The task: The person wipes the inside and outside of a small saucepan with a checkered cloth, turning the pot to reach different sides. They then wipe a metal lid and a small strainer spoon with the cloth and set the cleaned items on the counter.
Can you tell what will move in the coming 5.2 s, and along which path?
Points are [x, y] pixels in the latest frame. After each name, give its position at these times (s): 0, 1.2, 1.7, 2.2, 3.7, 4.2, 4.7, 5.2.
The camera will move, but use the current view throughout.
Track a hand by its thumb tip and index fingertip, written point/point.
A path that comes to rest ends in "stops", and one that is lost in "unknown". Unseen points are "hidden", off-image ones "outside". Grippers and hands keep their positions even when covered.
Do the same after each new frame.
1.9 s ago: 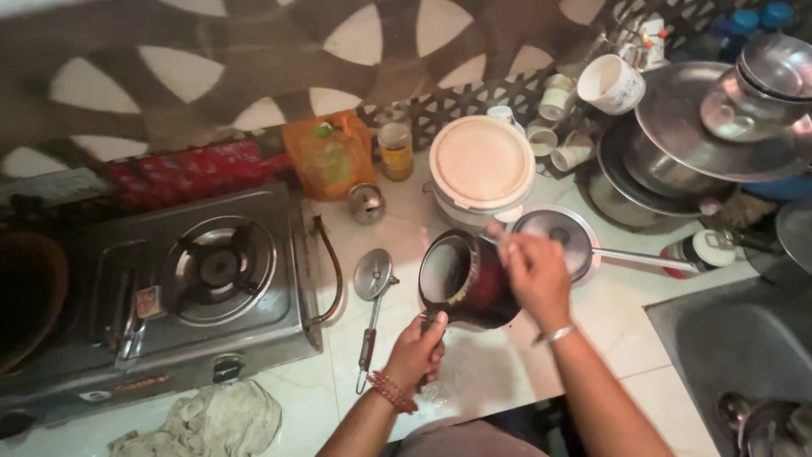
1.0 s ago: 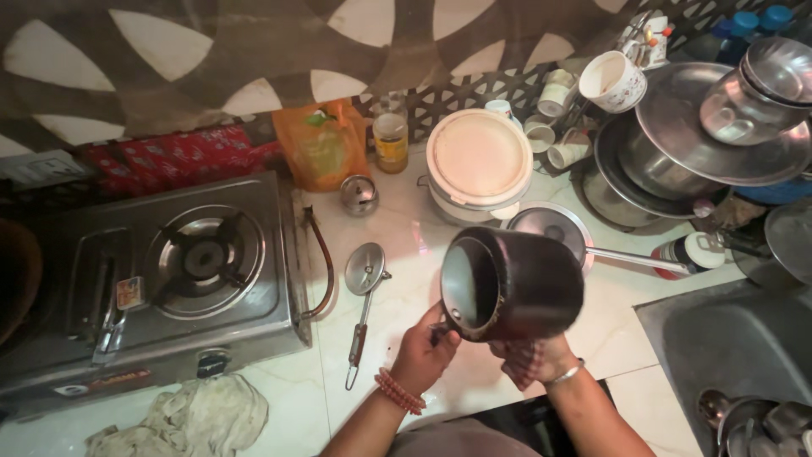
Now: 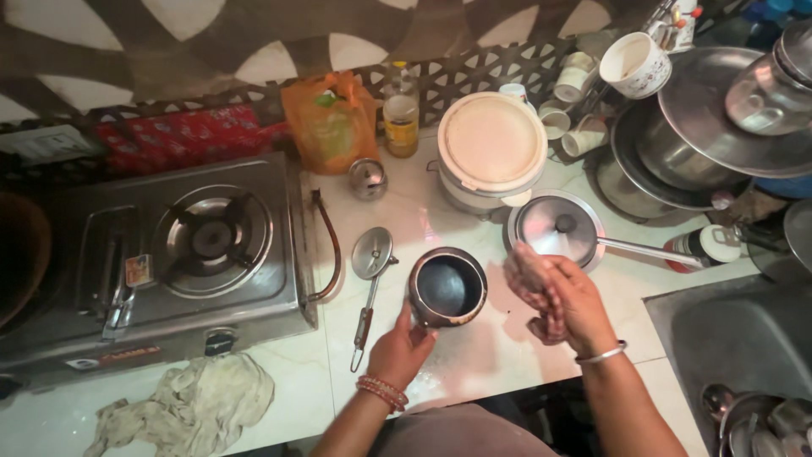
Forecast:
red checkered cloth: [538, 292] [490, 268] [437, 315] [448, 321] [500, 333] [511, 247] [488, 278] [467, 266]
left hand: [435, 334]/[404, 295] [440, 340]/[414, 300] [435, 344]/[409, 296] [439, 342]/[410, 298] [436, 339]/[405, 298] [437, 330]/[405, 298] [435, 311]/[428, 314] [431, 313]/[433, 328]
right hand: [552, 268]/[539, 266] [480, 255]/[497, 268] [439, 327]/[450, 317] [454, 322]/[458, 316] [483, 319]/[477, 308] [522, 266]/[518, 248] [496, 273]/[499, 256] [488, 281]/[486, 257]

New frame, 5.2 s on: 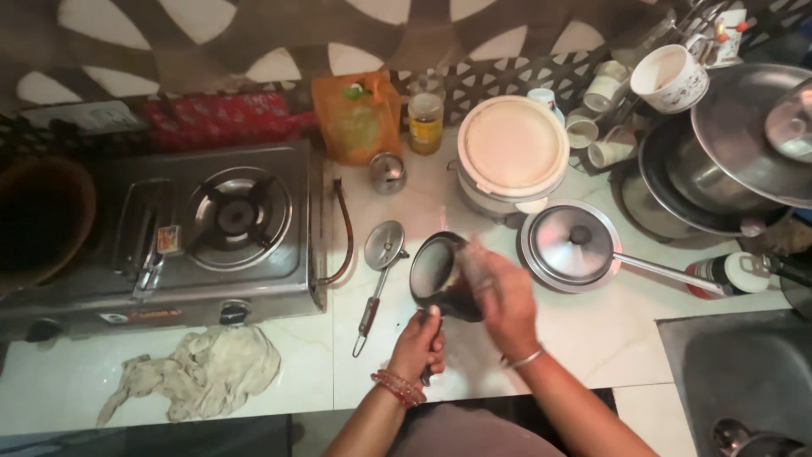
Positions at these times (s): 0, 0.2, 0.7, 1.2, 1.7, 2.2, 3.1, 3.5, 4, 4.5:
small black saucepan: [445, 275] [458, 277] [489, 286] [539, 321] [454, 261] [461, 267] [455, 269] [459, 261] [459, 264] [446, 263]
red checkered cloth: [472, 267] [510, 269] [552, 248] [550, 287] [548, 331] [436, 290] [488, 338] [519, 287] [473, 321] [467, 318]
left hand: [433, 310]/[434, 325] [438, 324]/[438, 323] [456, 353]/[441, 294] [457, 364]/[471, 313] [440, 320]/[406, 274] [448, 325]/[424, 286] [468, 317]/[475, 310] [434, 294]/[470, 301] [454, 308]/[468, 315] [468, 334]/[467, 324]
right hand: [492, 284]/[492, 260] [521, 269]/[514, 245] [561, 254]/[551, 236] [523, 300]/[497, 281] [563, 303]/[541, 275] [454, 315]/[451, 296] [493, 310]/[485, 327] [512, 314]/[513, 297] [463, 325]/[484, 299] [471, 303]/[466, 311]

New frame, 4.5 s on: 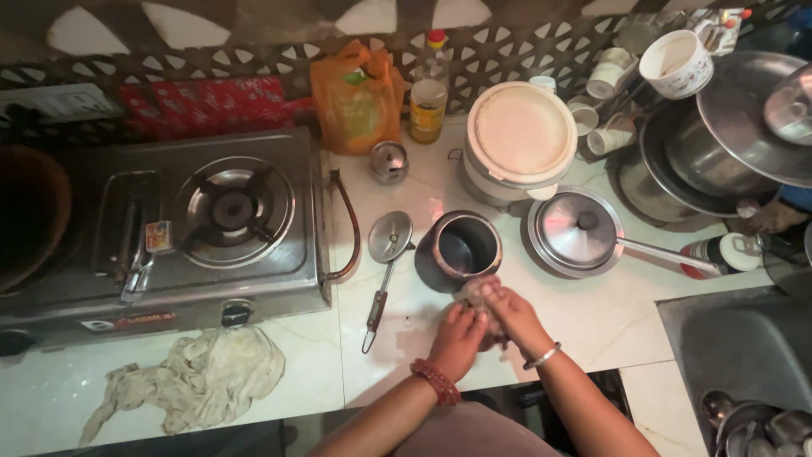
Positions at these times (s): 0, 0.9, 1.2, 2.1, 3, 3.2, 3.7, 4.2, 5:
small black saucepan: [459, 250] [460, 253] [477, 252] [467, 251] [469, 254] [470, 257] [481, 249] [474, 258] [468, 254]
red checkered cloth: [482, 305] [492, 292] [493, 314] [562, 315] [537, 237] [517, 262] [432, 257] [509, 239] [504, 323]
left hand: [484, 320]/[481, 311] [474, 289]/[493, 289] [482, 288]/[495, 287] [457, 281]/[480, 296] [455, 278]/[471, 308] [456, 281]/[469, 310] [457, 286]/[469, 310] [462, 282]/[472, 313] [454, 277]/[468, 307]
right hand: [488, 290]/[481, 297] [493, 318]/[496, 298] [495, 332]/[498, 295] [564, 319]/[563, 300] [535, 252]/[536, 230] [517, 278]/[519, 255] [443, 262]/[432, 251] [516, 242]/[519, 225] [514, 314]/[507, 302]

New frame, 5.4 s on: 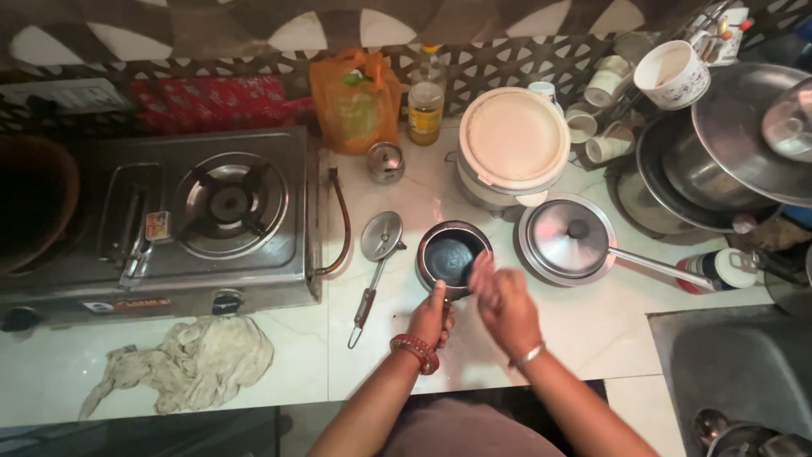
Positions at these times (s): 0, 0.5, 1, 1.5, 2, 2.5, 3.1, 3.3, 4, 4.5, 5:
red checkered cloth: [483, 277] [477, 309] [411, 269] [422, 277] [473, 228] [467, 324] [504, 272] [472, 292] [521, 295] [514, 311] [538, 263]
small metal lid with long handle: [382, 237] [382, 237] [382, 237] [382, 237] [382, 237] [382, 237] [382, 237] [382, 237] [382, 237] [386, 233] [440, 239]
left hand: [439, 280]/[454, 308] [439, 280]/[453, 308] [432, 278]/[443, 310] [451, 302]/[451, 291] [450, 311]/[442, 302] [450, 304]/[442, 302] [449, 311]/[442, 307] [451, 308]/[446, 303] [413, 293]/[409, 290] [378, 287]/[371, 274] [412, 301]/[429, 297]
right hand: [484, 299]/[491, 281] [482, 318]/[478, 306] [424, 269]/[411, 265] [442, 280]/[427, 273] [492, 236]/[473, 222] [463, 332]/[456, 311] [494, 293]/[493, 275] [476, 310]/[475, 288] [521, 305]/[516, 275] [516, 325]/[508, 300] [531, 276]/[536, 244]

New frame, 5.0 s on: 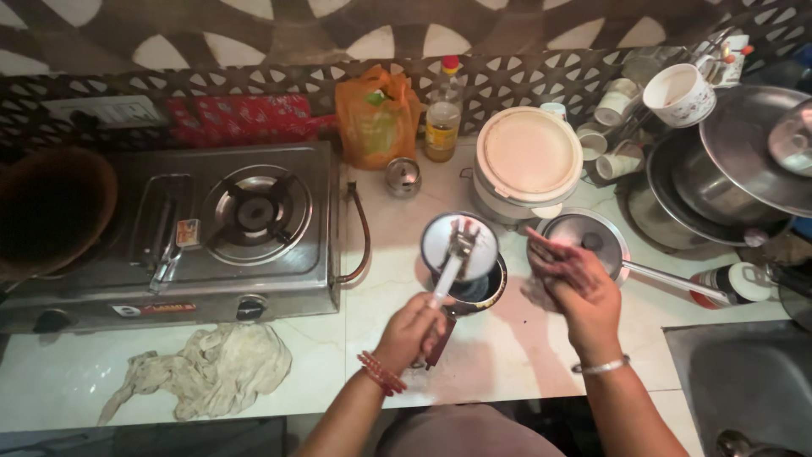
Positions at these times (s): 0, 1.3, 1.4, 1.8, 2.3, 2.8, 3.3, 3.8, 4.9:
red checkered cloth: [556, 269] [546, 249] [514, 274] [533, 269] [495, 304] [533, 282] [514, 267] [487, 278] [490, 337]
small metal lid with long handle: [459, 248] [493, 244] [489, 236] [492, 231] [508, 233] [515, 219] [535, 217] [504, 209] [455, 199]
left hand: [433, 307]/[448, 304] [469, 302]/[491, 299] [465, 297]/[483, 300] [449, 283]/[487, 298] [479, 300]/[493, 283] [510, 290]/[504, 275] [498, 299]/[494, 315] [471, 294]/[481, 303] [474, 254]/[483, 232]
right hand: [550, 281]/[554, 251] [535, 259]/[551, 235] [498, 288]/[508, 269] [525, 287]/[526, 254] [499, 315]/[497, 290] [557, 270]/[527, 259] [533, 248]/[512, 242] [500, 273]/[478, 263] [484, 324]/[474, 314]

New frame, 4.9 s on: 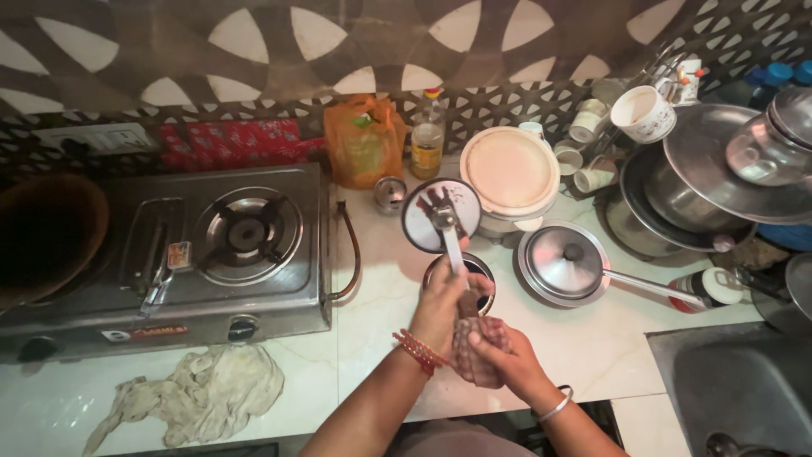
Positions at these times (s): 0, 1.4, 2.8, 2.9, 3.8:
red checkered cloth: [481, 350] [498, 250] [564, 249] [483, 261] [511, 250]
small metal lid with long handle: [441, 217] [488, 298] [486, 270] [461, 297] [474, 259]
left hand: [461, 269]/[469, 248] [469, 332]/[470, 319] [455, 319]/[447, 311] [457, 319]/[453, 308] [446, 309]/[440, 300]
right hand: [475, 338]/[465, 329] [495, 266]/[483, 248] [553, 246]/[571, 220] [478, 296]/[481, 245] [507, 275]/[507, 252]

